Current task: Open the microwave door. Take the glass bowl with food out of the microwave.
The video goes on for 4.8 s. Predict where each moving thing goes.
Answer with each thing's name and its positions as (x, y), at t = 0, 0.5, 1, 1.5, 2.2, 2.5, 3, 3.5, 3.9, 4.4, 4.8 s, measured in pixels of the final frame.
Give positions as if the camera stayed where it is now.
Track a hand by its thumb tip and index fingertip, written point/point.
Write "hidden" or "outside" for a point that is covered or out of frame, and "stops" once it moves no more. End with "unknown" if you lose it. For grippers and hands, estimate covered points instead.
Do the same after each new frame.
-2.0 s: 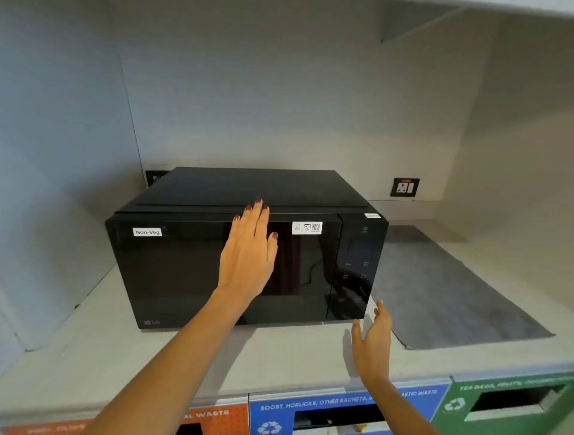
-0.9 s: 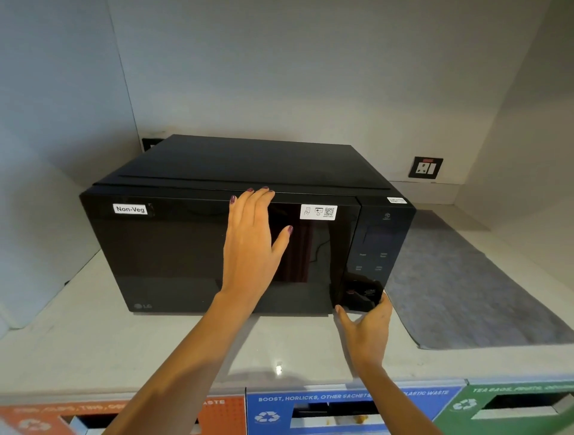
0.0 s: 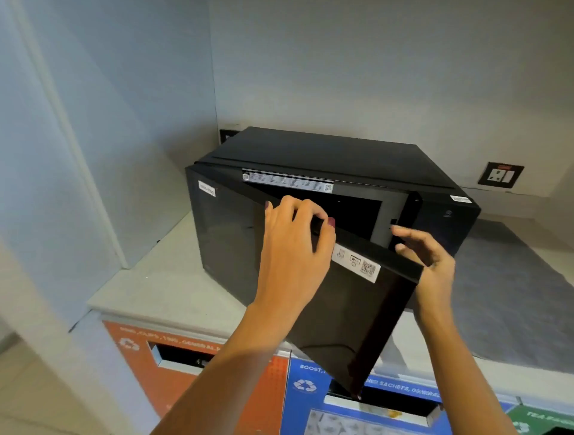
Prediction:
black microwave door: (278, 274) (244, 308) (157, 326) (137, 319) (184, 257) stops
left hand: (329, 218)/(326, 216) (267, 246)/(257, 247) (150, 296)/(152, 249) (107, 261)/(57, 204) (117, 257)/(65, 209) (169, 286)/(145, 240) (235, 284)/(228, 254) (273, 250)/(261, 226) (294, 224)/(282, 199) (297, 226)/(288, 202) (299, 227)/(289, 201)
right hand: (399, 248)/(395, 232) (238, 226)/(219, 207) (157, 231)/(139, 216) (129, 231)/(117, 212) (131, 247)/(133, 204) (203, 262)/(215, 224) (286, 276)/(293, 255) (311, 235)/(326, 222) (299, 229)/(315, 204) (302, 231)/(311, 208) (305, 229)/(314, 206)

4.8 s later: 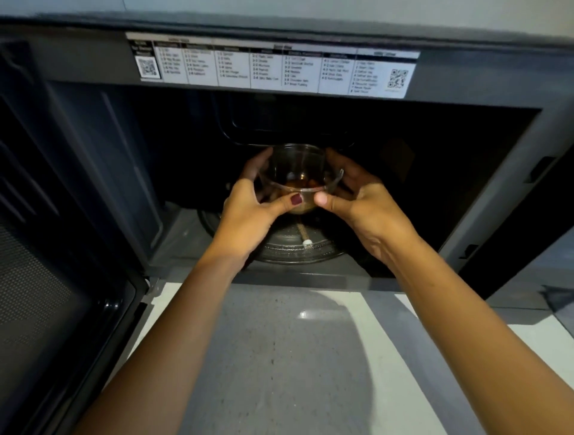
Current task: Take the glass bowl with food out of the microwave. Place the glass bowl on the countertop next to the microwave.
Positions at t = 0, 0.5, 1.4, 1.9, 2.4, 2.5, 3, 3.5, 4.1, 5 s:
glass bowl with yellow food: (300, 177) (349, 231) outside outside outside outside outside outside outside outside
left hand: (300, 198)/(275, 149) (350, 274)/(316, 193) outside outside outside outside outside outside/(565, 216) outside/(559, 206) outside
right hand: (312, 200)/(322, 154) (364, 276)/(378, 201) outside outside outside outside outside outside outside outside

